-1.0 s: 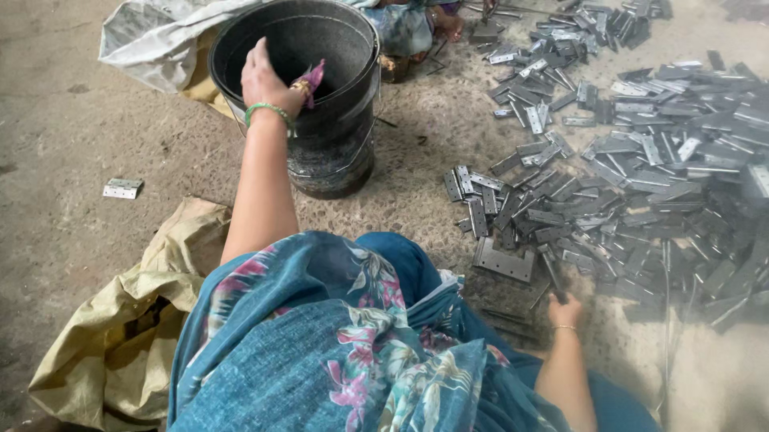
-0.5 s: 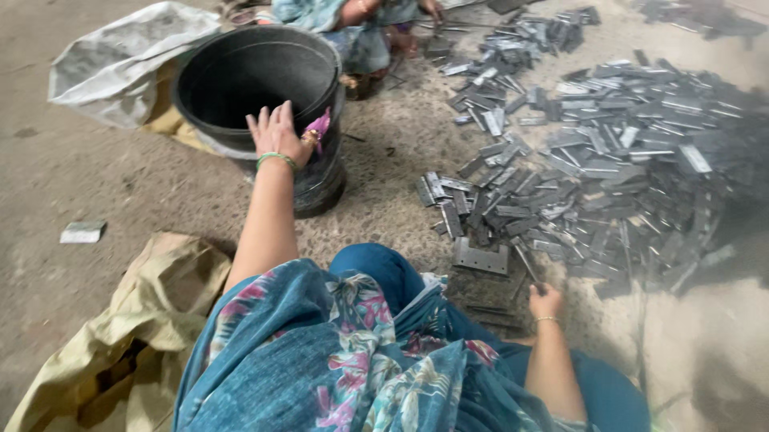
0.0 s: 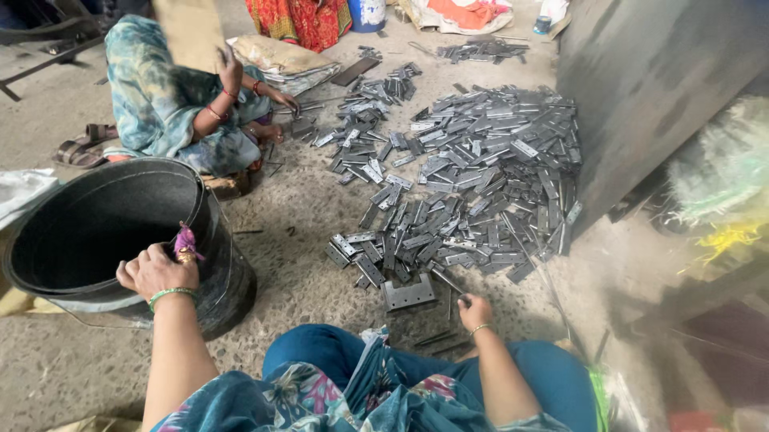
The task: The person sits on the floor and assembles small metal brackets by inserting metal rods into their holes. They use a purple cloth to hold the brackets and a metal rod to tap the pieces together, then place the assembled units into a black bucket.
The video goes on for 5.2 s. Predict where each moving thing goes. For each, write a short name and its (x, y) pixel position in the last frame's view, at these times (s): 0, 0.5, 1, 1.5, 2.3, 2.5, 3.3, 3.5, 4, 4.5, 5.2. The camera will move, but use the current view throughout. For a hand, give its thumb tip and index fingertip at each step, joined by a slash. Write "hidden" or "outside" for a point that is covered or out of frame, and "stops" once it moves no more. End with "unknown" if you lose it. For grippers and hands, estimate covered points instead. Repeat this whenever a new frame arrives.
left hand: (183, 242)/(165, 251) (165, 271)/(159, 279) (165, 270)/(152, 274) (166, 252)/(144, 260) (196, 254)/(139, 252) (238, 283)/(194, 270) (389, 310)/(384, 291) (399, 330)/(399, 314) (407, 324)/(407, 313) (411, 324)/(412, 312) (422, 359)/(426, 351)
right hand: (454, 294)/(458, 289) (453, 299)/(458, 295) (471, 271)/(472, 265) (475, 287)/(482, 278) (480, 280)/(487, 274) (484, 277)/(487, 273) (494, 278)/(504, 267) (495, 277)/(503, 266) (491, 267)/(498, 254) (484, 269)/(488, 254) (500, 284)/(507, 271)

